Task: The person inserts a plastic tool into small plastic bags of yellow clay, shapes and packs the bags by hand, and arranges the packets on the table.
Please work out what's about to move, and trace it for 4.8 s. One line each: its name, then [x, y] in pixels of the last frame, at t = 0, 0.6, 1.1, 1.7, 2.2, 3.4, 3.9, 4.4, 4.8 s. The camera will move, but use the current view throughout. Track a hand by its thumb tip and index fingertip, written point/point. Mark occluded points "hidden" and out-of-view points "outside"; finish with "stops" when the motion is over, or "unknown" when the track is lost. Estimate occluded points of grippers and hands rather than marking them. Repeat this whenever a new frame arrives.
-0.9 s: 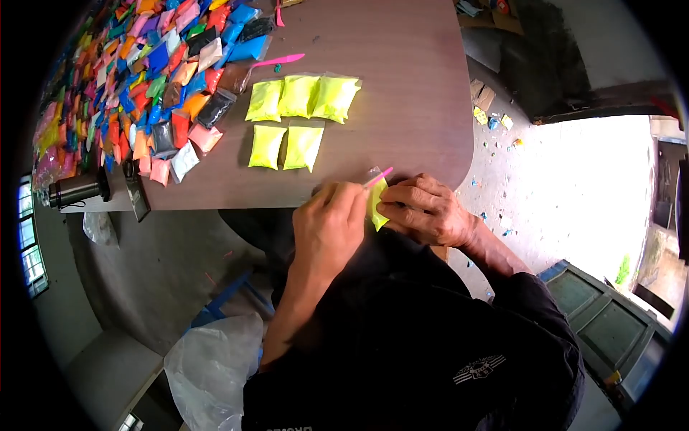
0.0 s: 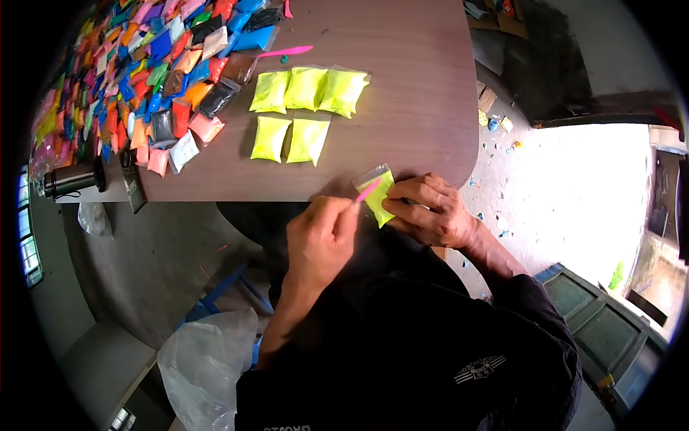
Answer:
pink plastic clay tool: [364, 195] [361, 192] [351, 192] [345, 190] [343, 189] [344, 200] [347, 186] [353, 183] [351, 181]
left hand: [354, 204]/[346, 207] [350, 201]/[342, 206] [343, 202]/[337, 208] [337, 202]/[328, 209] [335, 203]/[327, 208] [336, 213]/[329, 216] [341, 197]/[336, 210] [348, 197]/[340, 205] [345, 194]/[337, 197]
right hand: [397, 222]/[389, 205] [391, 220]/[385, 201] [384, 216]/[383, 195] [387, 207]/[383, 186] [383, 204]/[381, 178] [382, 206]/[376, 180] [381, 205]/[387, 189] [388, 196]/[393, 193] [399, 185]/[403, 196]

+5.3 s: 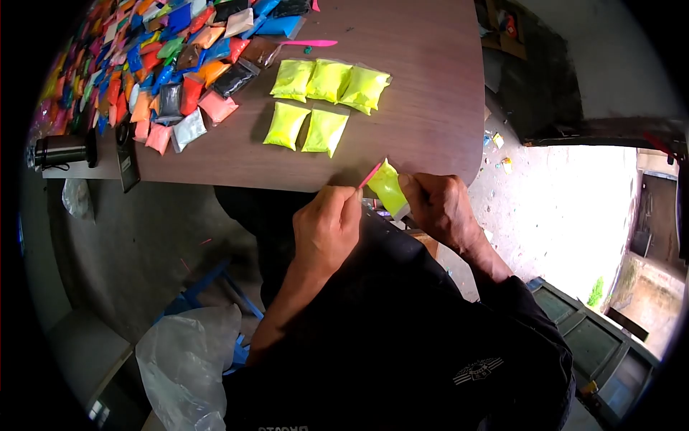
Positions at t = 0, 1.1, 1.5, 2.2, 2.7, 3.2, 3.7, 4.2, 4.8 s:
pink plastic clay tool: [367, 179] [362, 173] [373, 183] [380, 186] [359, 187] [353, 180] [366, 184] [378, 192] [363, 184]
left hand: [358, 191]/[350, 193] [357, 189]/[351, 190] [364, 195]/[361, 192] [368, 198]/[363, 198] [357, 196]/[351, 199] [349, 190]/[342, 193] [364, 195]/[357, 201] [372, 207]/[365, 210] [358, 195]/[351, 200]
right hand: [407, 178]/[414, 189] [410, 178]/[419, 188] [413, 186]/[419, 181] [393, 185]/[397, 167] [394, 182]/[397, 160] [391, 182]/[404, 169] [397, 181]/[403, 169] [409, 189]/[406, 170] [399, 197]/[405, 179]

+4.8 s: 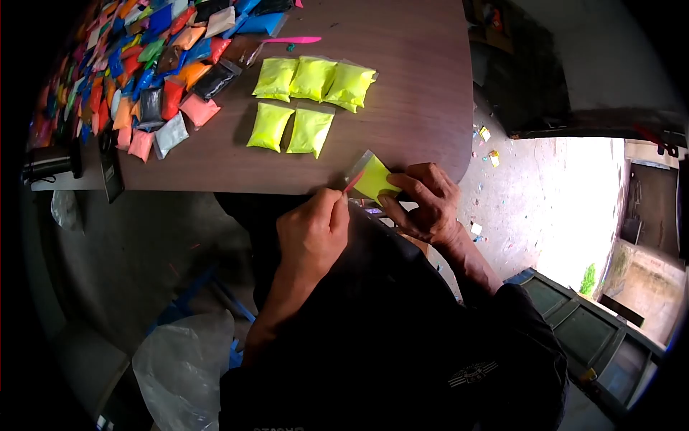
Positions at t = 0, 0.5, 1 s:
small bag of yellow clay: [374, 179] [368, 180] [352, 146]
pink plastic clay tool: [351, 184] [331, 181] [241, 166]
left hand: [346, 196]/[340, 202] [328, 194]/[321, 198] [239, 185]/[234, 184]
right hand: [389, 196]/[395, 177] [392, 208]/[384, 183] [358, 173]/[361, 148]

